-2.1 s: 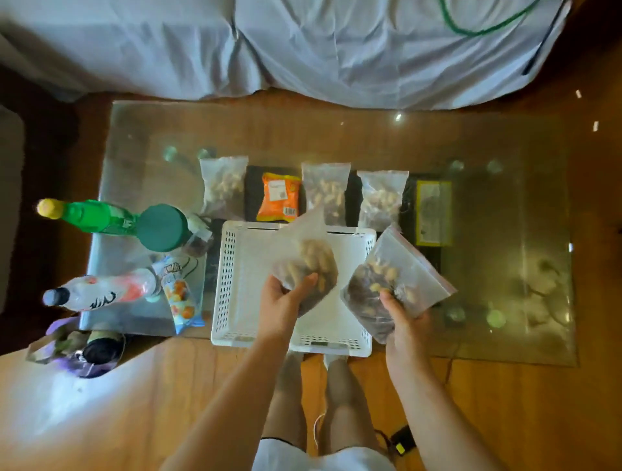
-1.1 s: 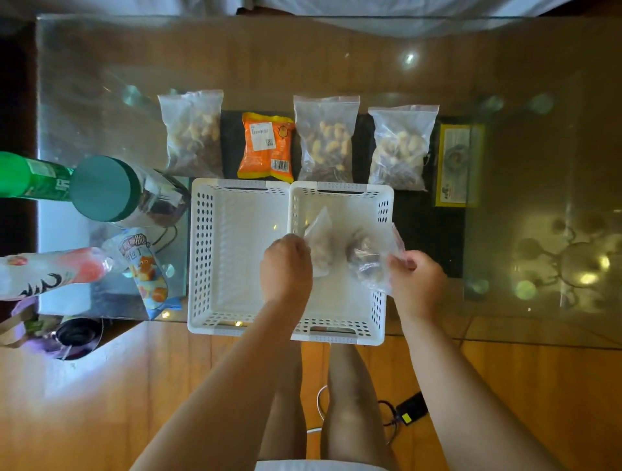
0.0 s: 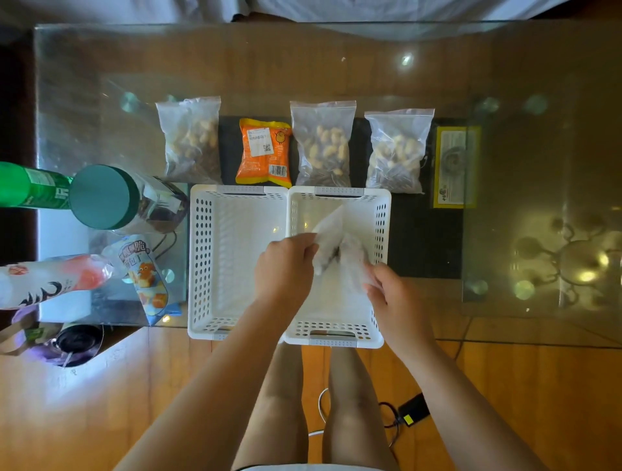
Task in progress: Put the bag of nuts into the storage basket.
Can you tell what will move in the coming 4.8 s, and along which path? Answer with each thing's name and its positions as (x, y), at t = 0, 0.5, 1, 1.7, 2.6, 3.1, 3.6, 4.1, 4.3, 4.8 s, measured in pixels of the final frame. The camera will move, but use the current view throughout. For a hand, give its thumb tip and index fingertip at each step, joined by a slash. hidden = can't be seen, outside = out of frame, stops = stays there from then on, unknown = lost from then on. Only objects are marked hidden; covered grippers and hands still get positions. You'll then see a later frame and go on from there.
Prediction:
clear zip bag of nuts: (328, 239) (341, 214) (331, 200) stops
clear zip bag of nuts: (355, 264) (319, 248) (320, 236) (325, 239) (321, 235) stops
clear zip bag of nuts: (323, 144) (323, 144) (323, 144) (323, 144) (332, 147) (346, 116) (344, 127) (334, 132) (351, 134) (363, 129)
clear zip bag of nuts: (398, 151) (398, 151) (398, 151) (398, 151) (397, 159) (429, 149) (457, 155) (462, 162) (453, 159) (442, 163)
left hand: (309, 242)/(315, 253) (325, 212)/(334, 193) (312, 188)/(310, 161) (307, 179)/(308, 180) (331, 105)/(337, 104) (330, 101)/(337, 99) (353, 108)/(343, 105) (324, 103)/(320, 123) (344, 99)/(338, 119) (353, 111)/(347, 117)
right hand: (364, 282)/(360, 272) (341, 254)/(332, 247) (340, 223)/(333, 214) (368, 227)/(374, 221) (403, 124)/(396, 119) (444, 135)/(443, 130) (466, 139)/(468, 132) (486, 149)/(487, 153) (478, 137)/(478, 140) (451, 159)/(458, 173)

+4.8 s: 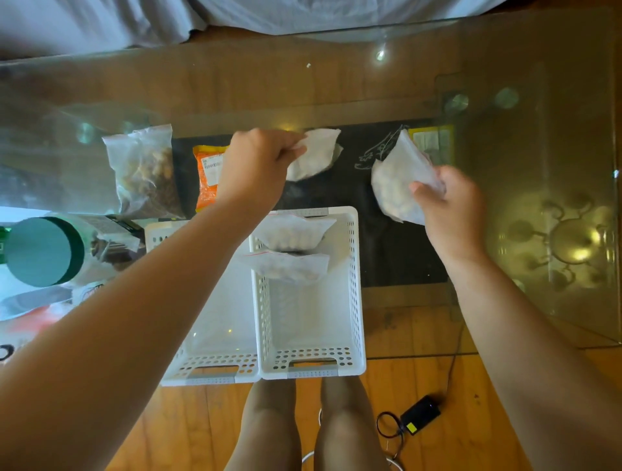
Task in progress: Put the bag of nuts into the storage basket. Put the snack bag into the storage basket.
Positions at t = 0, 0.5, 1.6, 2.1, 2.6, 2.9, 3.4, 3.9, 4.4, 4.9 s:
clear zip bag of nuts: (313, 154) (273, 332) (310, 362) (288, 345) (280, 346) (268, 331) stops
clear zip bag of nuts: (403, 182) (428, 317) (278, 303) (265, 299) stops
clear zip bag of nuts: (144, 172) (144, 172) (144, 172) (144, 172) (144, 172) (144, 172) (144, 172) (144, 172) (142, 184) (52, 144)
left hand: (297, 138)/(295, 143) (237, 310)/(271, 273) (297, 347)/(310, 344) (259, 328)/(260, 323) (248, 322)/(254, 317) (184, 325)/(193, 306) (99, 250)/(34, 194) (112, 262)/(82, 205) (109, 262)/(80, 204) (93, 261)/(53, 204)
right hand: (412, 177)/(419, 193) (449, 305)/(458, 320) (287, 293)/(297, 294) (319, 308)/(326, 302) (274, 335)/(265, 325) (276, 311)/(269, 296) (169, 249)/(155, 241) (129, 166)/(122, 134) (126, 159)/(136, 149) (52, 149)/(66, 153)

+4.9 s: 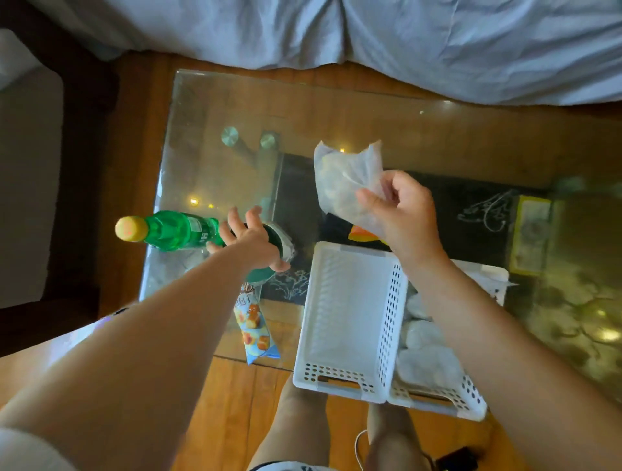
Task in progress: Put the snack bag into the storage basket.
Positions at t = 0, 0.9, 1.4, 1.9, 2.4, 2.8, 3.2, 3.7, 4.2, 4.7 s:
clear zip bag of nuts: (348, 185) (545, 366) (586, 372) (572, 367) (601, 396) (518, 364) (490, 353) (496, 358) (499, 371) (499, 371)
orange snack bag: (363, 233) (363, 233) (363, 233) (363, 233) (363, 233) (363, 233) (363, 233) (363, 233) (363, 233) (383, 215)
left hand: (286, 266)/(257, 208) (473, 383)/(514, 354) (473, 386)/(493, 354) (465, 372)/(481, 347) (444, 362)/(471, 340) (438, 364)/(472, 338) (428, 362)/(457, 338) (461, 375)/(484, 350) (325, 341)/(330, 318) (266, 319)/(234, 306)
right hand: (354, 190)/(368, 198) (528, 368)/(550, 379) (599, 380)/(604, 375) (586, 379)/(589, 384) (613, 404)/(611, 394) (527, 371)/(524, 368) (495, 357)/(497, 359) (515, 360)/(512, 363) (470, 295)/(470, 283) (382, 212)/(409, 197)

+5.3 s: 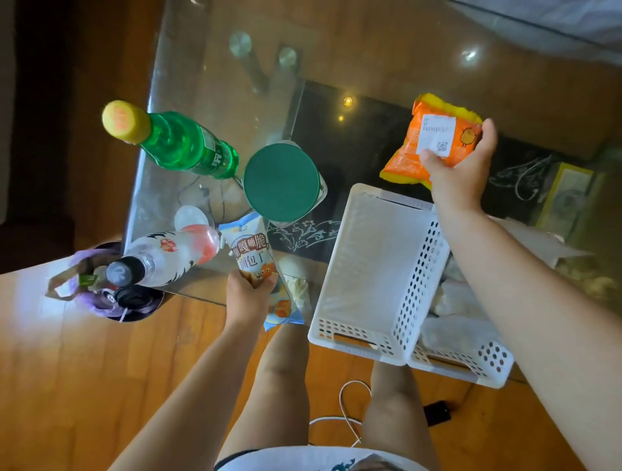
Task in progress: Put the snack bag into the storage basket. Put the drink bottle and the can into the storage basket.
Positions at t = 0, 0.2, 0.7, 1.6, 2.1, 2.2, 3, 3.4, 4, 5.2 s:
orange snack bag: (433, 142) (432, 186) (410, 279) (392, 286) (387, 283) (390, 285) (394, 292) (377, 297) stops
blue and white snack bag: (260, 269) (256, 279) (363, 273) (355, 267) (354, 266) (354, 265) (357, 283) (333, 303) stops
white and pink bottle with black cap: (168, 254) (168, 254) (168, 254) (168, 254) (168, 254) (168, 254) (168, 254) (188, 244) (202, 247) (312, 204)
clear jar with green lid: (284, 183) (284, 183) (284, 183) (284, 183) (284, 183) (284, 183) (284, 183) (284, 183) (271, 185) (264, 290)
left hand: (272, 276)/(261, 274) (270, 297)/(256, 287) (371, 289)/(349, 279) (352, 305)/(349, 261) (352, 308)/(345, 260) (353, 310)/(346, 260) (355, 318)/(347, 275) (162, 279)/(148, 234) (157, 273)/(149, 226) (317, 207)/(299, 184)
right hand: (423, 152)/(485, 121) (423, 199)/(480, 153) (394, 289)/(422, 256) (386, 300)/(412, 263) (385, 294)/(400, 260) (385, 299)/(407, 258) (377, 306)/(385, 281) (339, 251)/(352, 208) (256, 219)/(272, 144) (255, 315)/(270, 250)

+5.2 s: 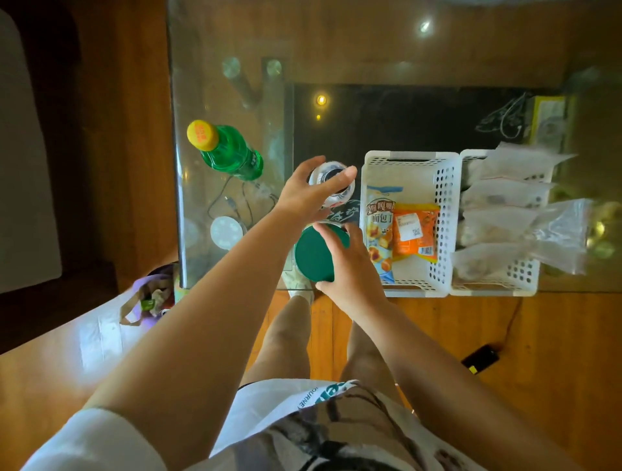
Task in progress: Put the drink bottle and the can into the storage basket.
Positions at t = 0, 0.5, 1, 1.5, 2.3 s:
green bottle with yellow cap: (226, 151) (227, 150) (236, 158) (291, 192) (306, 203)
white and pink bottle with black cap: (331, 184) (332, 184) (332, 185) (341, 191) (346, 197)
left hand: (350, 169)/(327, 160) (243, 150)/(211, 127) (219, 124)/(238, 130) (290, 172)/(296, 172) (306, 182)/(310, 179)
right hand: (317, 275)/(317, 218) (326, 198)/(338, 151) (333, 195)/(330, 162) (347, 201)/(341, 170) (346, 210)/(340, 179)

